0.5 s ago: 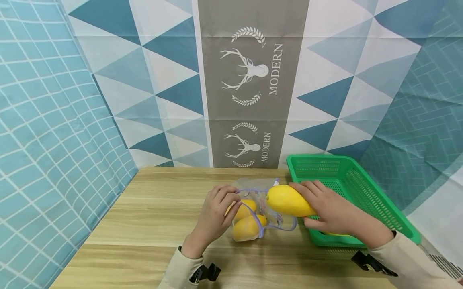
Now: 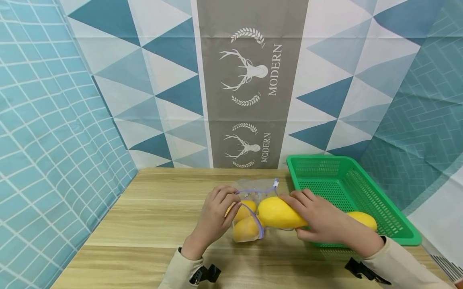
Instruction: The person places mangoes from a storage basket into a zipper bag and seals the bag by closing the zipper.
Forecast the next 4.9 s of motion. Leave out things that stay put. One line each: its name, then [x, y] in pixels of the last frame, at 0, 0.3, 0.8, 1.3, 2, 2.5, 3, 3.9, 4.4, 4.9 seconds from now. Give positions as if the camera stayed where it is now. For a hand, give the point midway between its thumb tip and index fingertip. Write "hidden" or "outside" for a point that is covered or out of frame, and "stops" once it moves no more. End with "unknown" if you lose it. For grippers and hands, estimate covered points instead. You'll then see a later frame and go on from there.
yellow mango: [283, 214] [281, 212] [275, 209] [264, 209] [256, 210] [254, 210] [254, 210] [248, 200] [249, 200] [252, 202]
left hand: [237, 204] [237, 205] [238, 206] [237, 206] [235, 203] [235, 203] [233, 202] [226, 198] [227, 198] [231, 200]
right hand: [286, 213] [282, 213] [276, 213] [265, 215] [257, 219] [254, 218] [255, 215] [258, 203] [260, 204] [263, 209]

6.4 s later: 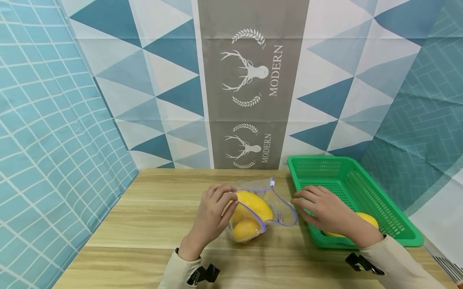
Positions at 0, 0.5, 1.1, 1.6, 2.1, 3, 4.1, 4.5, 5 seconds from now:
yellow mango: [359, 222] [359, 222] [359, 222] [359, 222] [344, 225] [344, 224] [343, 220] [345, 216] [345, 215]
right hand: [293, 209] [300, 212] [313, 213] [325, 217] [331, 221] [331, 218] [337, 223] [345, 221] [346, 220]

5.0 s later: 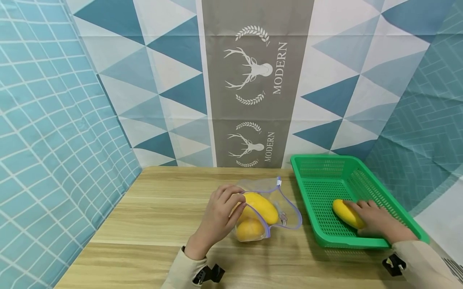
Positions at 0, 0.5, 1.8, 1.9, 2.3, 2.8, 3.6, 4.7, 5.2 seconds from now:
yellow mango: [350, 215] [351, 212] [346, 196] [345, 196] [340, 194] [330, 195] [312, 203] [284, 212] [276, 213]
right hand: [350, 220] [350, 216] [344, 201] [343, 201] [339, 200] [330, 202] [315, 211] [287, 218] [280, 218]

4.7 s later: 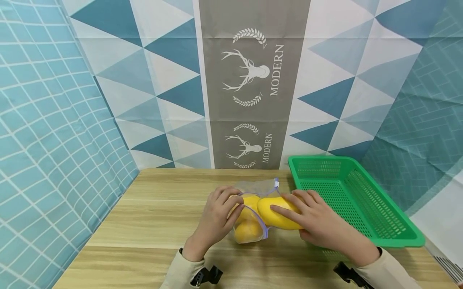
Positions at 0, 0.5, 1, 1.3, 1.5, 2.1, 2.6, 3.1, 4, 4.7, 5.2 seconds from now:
yellow mango: [281, 213] [274, 214] [269, 215] [266, 216] [265, 216] [264, 217] [266, 217] [267, 217] stops
right hand: [285, 219] [277, 218] [267, 220] [263, 226] [260, 227] [259, 229] [260, 229] [264, 230] [279, 225] [287, 232] [290, 234]

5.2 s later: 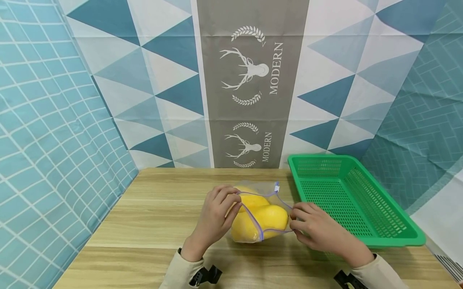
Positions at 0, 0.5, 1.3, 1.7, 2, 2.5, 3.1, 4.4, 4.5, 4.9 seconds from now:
yellow mango: [252, 201] [252, 201] [248, 196] [249, 196] [246, 196] [241, 196] [239, 200] stops
yellow mango: [270, 219] [270, 219] [263, 208] [265, 205] [263, 202] [260, 198] [261, 200] [264, 202] stops
left hand: [237, 205] [236, 204] [231, 200] [233, 196] [230, 192] [225, 183] [220, 180] [224, 183] stops
right hand: [290, 234] [288, 230] [285, 210] [286, 204] [283, 197] [279, 186] [281, 179] stops

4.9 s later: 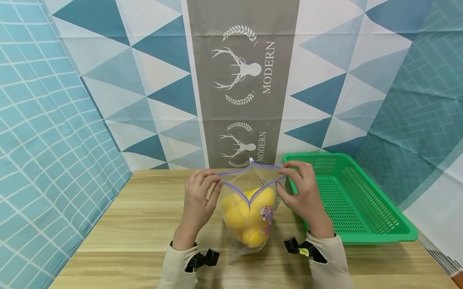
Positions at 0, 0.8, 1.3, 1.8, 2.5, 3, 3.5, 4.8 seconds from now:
yellow mango: [258, 202] [256, 207] [254, 208] [249, 209] [250, 210] [253, 208] [258, 201] [259, 199]
left hand: [217, 183] [219, 184] [220, 184] [220, 185] [219, 184] [225, 188] [234, 195] [243, 192]
right hand: [275, 179] [255, 194] [243, 208] [236, 216] [250, 204] [261, 194] [273, 184] [276, 180]

